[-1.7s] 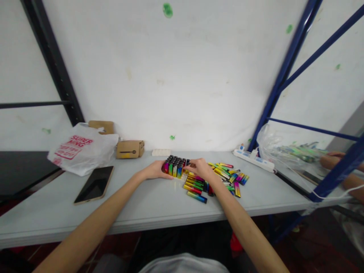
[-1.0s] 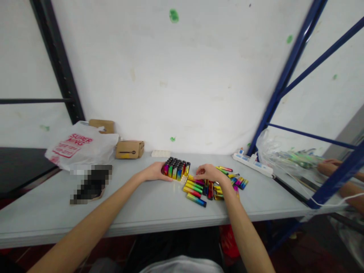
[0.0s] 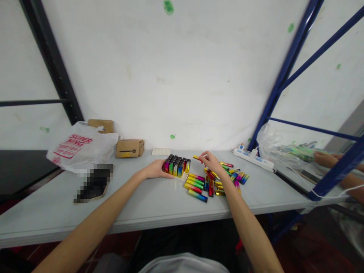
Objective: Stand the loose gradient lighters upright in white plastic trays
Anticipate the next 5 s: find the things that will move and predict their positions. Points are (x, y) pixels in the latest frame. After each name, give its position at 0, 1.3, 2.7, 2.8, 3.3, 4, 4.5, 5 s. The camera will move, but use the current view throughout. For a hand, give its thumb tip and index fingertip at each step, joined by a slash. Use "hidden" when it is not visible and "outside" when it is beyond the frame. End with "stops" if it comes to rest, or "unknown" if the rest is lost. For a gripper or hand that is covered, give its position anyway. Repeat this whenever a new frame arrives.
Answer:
red-gold gradient lighter: (200, 159) (203, 157) (188, 166) stops
green-gold gradient lighter: hidden hidden hidden hidden hidden (196, 179) (196, 177) (200, 153)
right hand: (199, 157)/(201, 158) (198, 154)/(201, 161) (186, 166)/(187, 164) (185, 167)/(186, 163) (185, 167)/(192, 168) (197, 175)/(199, 175) (199, 179)/(200, 176) (200, 149)/(198, 149)

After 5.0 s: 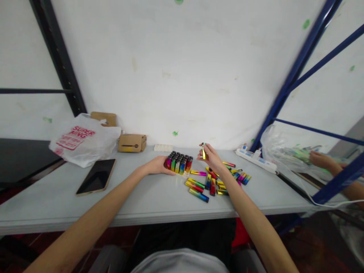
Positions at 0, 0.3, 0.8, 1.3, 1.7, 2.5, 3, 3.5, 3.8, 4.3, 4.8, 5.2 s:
green-gold gradient lighter: (204, 152) (202, 156) (204, 157) (202, 157) (197, 164) (189, 166) (188, 168) hidden hidden hidden hidden hidden
blue-gold gradient lighter: (199, 195) (199, 195) (199, 195) (199, 195) (199, 195) (199, 195) (199, 195) (199, 191) (202, 181) (204, 155) (203, 159) (200, 159)
right hand: (204, 147)/(201, 147) (200, 150)/(198, 152) (198, 153)/(202, 162) (197, 154)/(198, 161) (192, 162)/(196, 164) (183, 169)/(192, 167) (192, 172)/(197, 174) (203, 195)/(203, 192) (205, 184)/(205, 181) (205, 147)/(201, 149) (202, 152)/(203, 161) (201, 150)/(198, 162)

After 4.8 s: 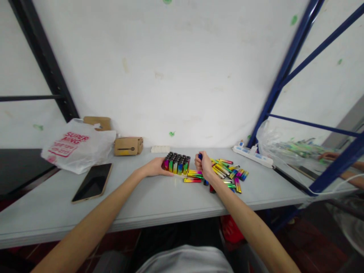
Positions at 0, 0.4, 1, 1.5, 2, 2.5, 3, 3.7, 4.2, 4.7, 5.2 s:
white tray filled with lighters: (176, 165) (176, 165) (175, 165) (175, 165) (176, 165) (174, 160) (192, 148) (191, 145) stops
white plastic slotted tray: (160, 149) (160, 149) (160, 149) (160, 149) (160, 149) (160, 149) (160, 149) (161, 148) (167, 153) (182, 160) (182, 162)
blue-gold gradient lighter: (201, 158) (197, 158) (188, 167) (186, 169) (185, 169) hidden hidden hidden hidden hidden hidden
silver-gold gradient lighter: hidden hidden hidden hidden hidden hidden hidden hidden hidden (216, 162) (213, 152)
left hand: (174, 176)/(173, 164) (174, 176)/(173, 165) (173, 176)/(174, 165) (173, 177)/(174, 165) (173, 176)/(173, 166) (172, 170)/(169, 161) (191, 156)/(184, 153) (179, 155)/(175, 148) (170, 165)/(169, 162) (181, 168)/(184, 165) (178, 167)/(184, 169)
right hand: (199, 151)/(201, 161) (198, 149)/(195, 161) (183, 168)/(186, 166) (182, 169)/(187, 168) (189, 167)/(193, 168) (192, 180)/(191, 173) (192, 179)/(192, 174) (194, 178)/(194, 167) (194, 177)/(194, 173) (216, 163)/(216, 160) (210, 155)/(209, 153)

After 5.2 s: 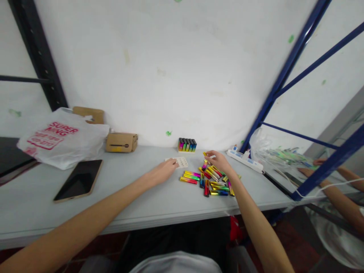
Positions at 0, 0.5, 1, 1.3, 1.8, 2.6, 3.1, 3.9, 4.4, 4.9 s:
white plastic slotted tray: (177, 162) (179, 165) (179, 165) (180, 165) (179, 165) (180, 169) (180, 168) (186, 167) (185, 169) (183, 168)
silver-gold gradient lighter: (209, 155) (192, 151) (195, 152) (195, 155) (184, 162) (178, 160) stops
green-gold gradient lighter: hidden hidden hidden hidden hidden hidden hidden (217, 165) (200, 148) (195, 151)
left hand: (173, 168)/(179, 169) (174, 171)/(177, 162) (174, 171)/(171, 157) (173, 172)/(171, 160) (174, 173)/(172, 161) (177, 176)/(176, 164) stops
right hand: (206, 158)/(205, 155) (191, 147)/(190, 149) (189, 148)/(191, 157) (189, 152)/(194, 160) (181, 154)/(182, 160) (175, 162)/(176, 162) (174, 162)/(177, 161) (216, 167)/(216, 168) (200, 145)/(199, 150) unknown

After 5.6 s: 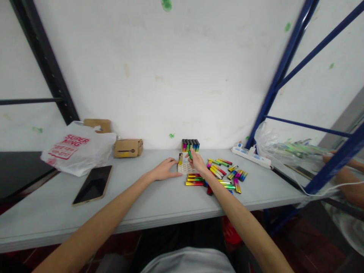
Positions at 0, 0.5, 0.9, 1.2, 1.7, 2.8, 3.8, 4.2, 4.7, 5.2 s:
green-gold gradient lighter: (190, 155) (185, 162) (183, 159) (182, 160) (180, 159) (181, 161) (181, 161) (181, 161) (181, 161) hidden
green-gold gradient lighter: hidden hidden hidden hidden hidden (218, 161) (195, 151) (194, 157) (191, 155) (182, 163)
right hand: (191, 149)/(186, 158) (181, 158)/(185, 160) (179, 158)/(186, 161) (180, 160)/(185, 161) (177, 163)/(184, 163) (223, 163)/(223, 163) (191, 148)/(189, 152) (188, 153)/(191, 161) (187, 154)/(187, 158) (180, 161)/(183, 164)

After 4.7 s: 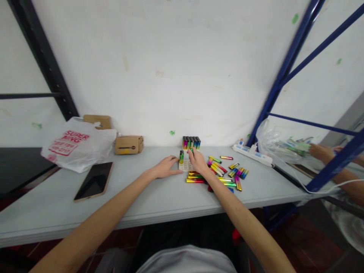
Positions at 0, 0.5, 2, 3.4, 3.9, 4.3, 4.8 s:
green-gold gradient lighter: (192, 152) (183, 160) (181, 160) (181, 160) (181, 160) hidden hidden
green-gold gradient lighter: (229, 184) (229, 184) (225, 180) (193, 154) (187, 158) (183, 162) (181, 162)
right hand: (188, 151)/(188, 155) (181, 158)/(184, 161) (228, 182)/(225, 181) (192, 147)/(193, 156) unknown

